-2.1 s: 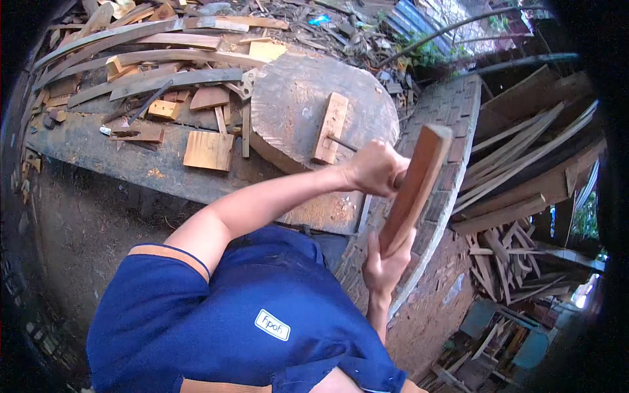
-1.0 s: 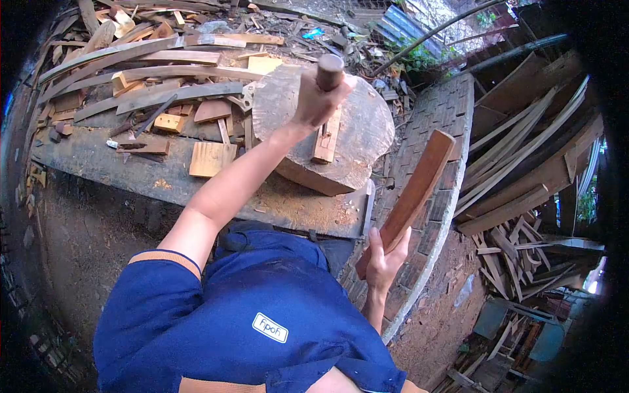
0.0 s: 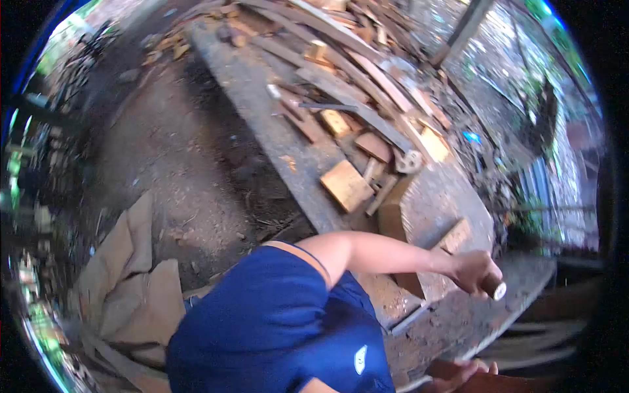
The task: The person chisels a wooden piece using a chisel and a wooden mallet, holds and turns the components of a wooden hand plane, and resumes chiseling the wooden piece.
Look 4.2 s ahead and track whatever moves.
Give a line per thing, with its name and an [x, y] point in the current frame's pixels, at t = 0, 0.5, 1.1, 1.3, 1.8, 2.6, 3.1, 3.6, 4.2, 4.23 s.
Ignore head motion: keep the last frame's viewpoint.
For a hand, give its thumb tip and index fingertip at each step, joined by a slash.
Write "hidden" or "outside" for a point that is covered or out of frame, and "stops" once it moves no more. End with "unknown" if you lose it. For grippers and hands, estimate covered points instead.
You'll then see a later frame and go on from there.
chisel with a wooden handle: [472, 272] [466, 277] [423, 292] [455, 286] [423, 223] [424, 232] [334, 251] [290, 234] [282, 246] [283, 248]
long wooden mallet stick: [486, 381] [469, 325] [434, 343] [431, 347] [434, 341] [428, 310] [440, 267] [356, 223] [326, 178] [323, 188]
slotted rectangular wooden piece: [450, 241] [450, 241] [450, 241] [450, 241] [450, 245] [453, 239] [358, 218] [293, 194] [253, 206] [255, 207]
left hand: [480, 297]/[487, 290] [473, 309]/[482, 300] [406, 322]/[411, 318] [464, 306]/[463, 300] [456, 251]/[456, 219] [442, 254]/[449, 230] [353, 203]/[365, 214] [285, 184]/[310, 187] [240, 200]/[260, 190] [240, 201]/[261, 191]
right hand: [454, 325]/[479, 319] [427, 337]/[446, 337] [405, 342]/[415, 347] [403, 343]/[410, 347] [402, 343]/[407, 348] [399, 318]/[411, 317] [435, 266]/[420, 264] [352, 227]/[342, 230] [338, 198]/[333, 195] [333, 199]/[327, 195]

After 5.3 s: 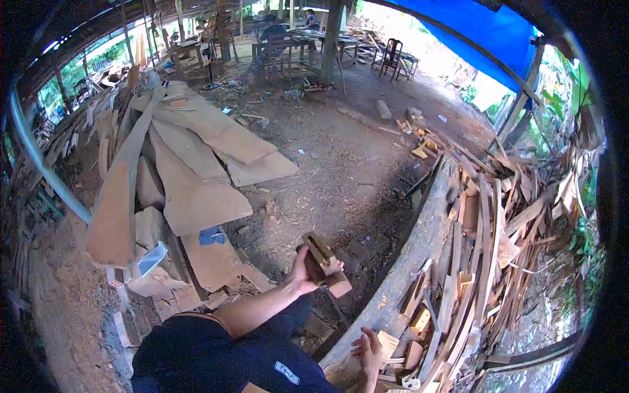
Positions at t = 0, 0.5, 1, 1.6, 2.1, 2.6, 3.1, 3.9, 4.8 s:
chisel with a wooden handle: [324, 286] [342, 285] [357, 279] [353, 204] [379, 195] [383, 197] [382, 216] [363, 227] [410, 355]
long wooden mallet stick: [333, 278] [355, 278] [370, 272] [367, 205] [390, 194] [394, 195] [390, 211] [373, 219] [416, 367]
slotted rectangular wooden piece: [320, 253] [342, 251] [362, 247] [355, 188] [384, 177] [389, 178] [386, 195] [371, 196] [431, 353]
left hand: [305, 242]/[329, 248] [328, 235]/[351, 246] [349, 230]/[368, 241] [344, 173]/[360, 184] [376, 165]/[388, 174] [381, 166]/[392, 176] [383, 178]/[396, 190] [375, 194]/[385, 201] [450, 343]/[438, 360]
right hand: [365, 335]/[361, 329] [370, 339]/[368, 331] [345, 367]/[350, 369] [351, 295]/[354, 297] [357, 271]/[358, 273] [364, 266]/[363, 267] [289, 362]/[287, 362] [368, 344]/[397, 356] [387, 379]/[387, 369]

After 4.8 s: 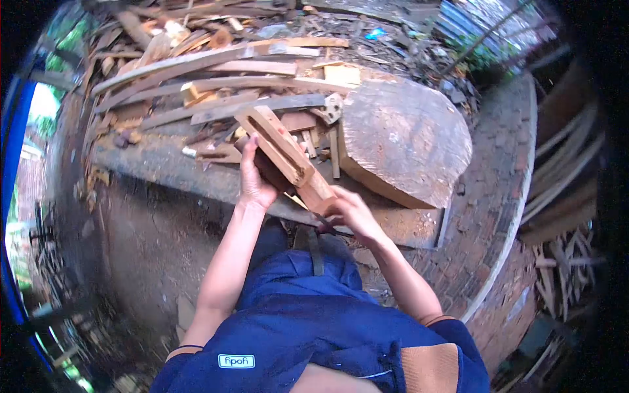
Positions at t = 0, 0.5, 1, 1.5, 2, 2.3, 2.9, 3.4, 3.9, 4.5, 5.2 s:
chisel with a wooden handle: [285, 190] [340, 163] [331, 159] [394, 155] [364, 166] [365, 176] [388, 87] [400, 111] [361, 122] [376, 114] [407, 127]
long wooden mallet stick: [300, 169] [357, 170] [357, 144] [445, 171] [443, 195] [436, 195] [430, 193] [431, 193] [431, 191] [429, 189] [434, 194]
slotted rectangular wooden piece: [274, 147] [384, 140] [405, 155] [419, 168] [424, 157] [427, 162] [423, 152] stops
left hand: [249, 136]/[283, 129] [380, 124]/[385, 135] [368, 112]/[374, 130] [429, 152]/[428, 145] [412, 179]/[408, 156] [410, 186]/[414, 157] [419, 68]/[410, 75] [420, 78]/[409, 88] [334, 79]/[336, 88] [350, 52]/[352, 73] [428, 115]/[415, 117]
right hand: [329, 197]/[317, 194] [365, 170]/[386, 167] [382, 178]/[404, 179] [430, 213]/[431, 189] [439, 222]/[429, 212] [439, 218]/[428, 215] [415, 221]/[424, 213] [413, 218]/[425, 212] [415, 219]/[423, 216] [413, 220]/[427, 213] [417, 224]/[445, 209]

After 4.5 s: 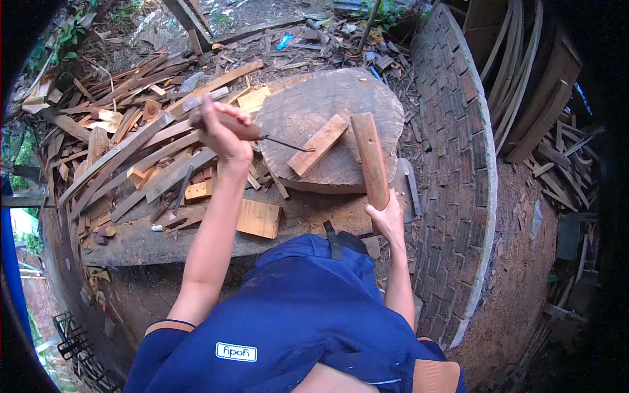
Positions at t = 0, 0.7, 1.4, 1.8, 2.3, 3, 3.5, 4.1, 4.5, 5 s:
chisel with a wooden handle: [258, 135] [283, 133] [301, 153] [282, 155] [279, 156] [259, 174] [262, 143] [281, 133] [299, 137] [297, 127]
long wooden mallet stick: [371, 169] [375, 172] [377, 169] [295, 159] [268, 135] [329, 144] [329, 145] [328, 145] [371, 112] [376, 155]
left hand: [203, 97]/[220, 111] [296, 110]/[289, 119] [322, 137]/[310, 140] [314, 156]/[309, 153] [311, 149]/[303, 148] [234, 164]/[238, 164] [244, 106]/[245, 121] [292, 101]/[290, 115] [320, 123]/[315, 130] [321, 117]/[312, 126]
right hand: [368, 207]/[381, 193] [371, 209]/[395, 181] [368, 202]/[383, 189] [307, 232]/[339, 191] [278, 250]/[324, 212] [329, 186]/[347, 177] [328, 187]/[346, 179] [327, 186]/[345, 178] [346, 174]/[371, 152] [305, 243]/[364, 204]

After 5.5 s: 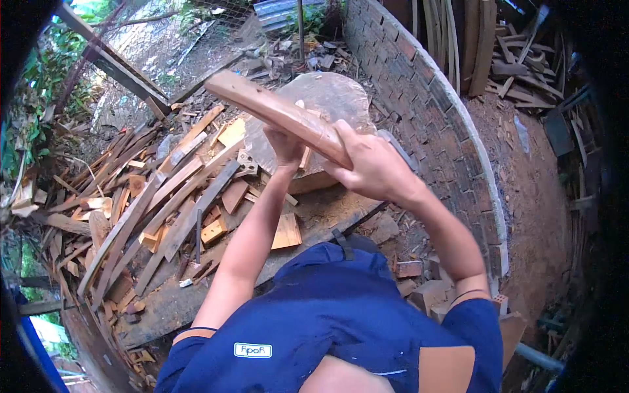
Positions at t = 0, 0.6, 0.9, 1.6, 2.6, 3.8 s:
chisel with a wooden handle: [285, 135] [285, 152] [315, 183] [277, 136] hidden [303, 145]
long wooden mallet stick: [283, 118] [316, 117] [312, 136] hidden [296, 108] [309, 135]
left hand: [301, 109]/[296, 117] [302, 135]/[295, 138] [338, 201]/[330, 194] [296, 135]/[290, 141] [325, 125]/[321, 124] [320, 133]/[314, 138]
right hand: [327, 162]/[335, 130] [330, 153]/[341, 144] [325, 170]/[338, 159] unknown

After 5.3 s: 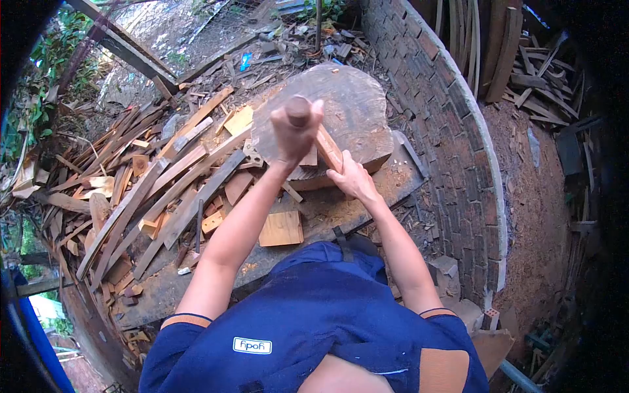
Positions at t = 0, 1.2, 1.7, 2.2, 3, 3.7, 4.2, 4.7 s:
chisel with a wooden handle: [298, 120] [323, 141] [318, 144] [327, 158] [262, 129] [290, 132] [313, 136] [310, 135]
long wooden mallet stick: [325, 143] [412, 133] [360, 143] [356, 162] [332, 151] [335, 157] [334, 123] [367, 120]
left hand: [317, 101]/[313, 111] [356, 137]/[345, 127] [357, 143]/[349, 131] [366, 158]/[355, 151] [276, 104]/[276, 117] [309, 116]/[303, 120] [345, 129]/[331, 120] [335, 124]/[327, 116]
right hand: [331, 173]/[345, 162] [365, 210]/[383, 177] [363, 206]/[377, 182] [359, 194]/[366, 181] [341, 183]/[354, 171] [339, 184]/[350, 173] [357, 192]/[370, 164] [357, 178]/[364, 159]

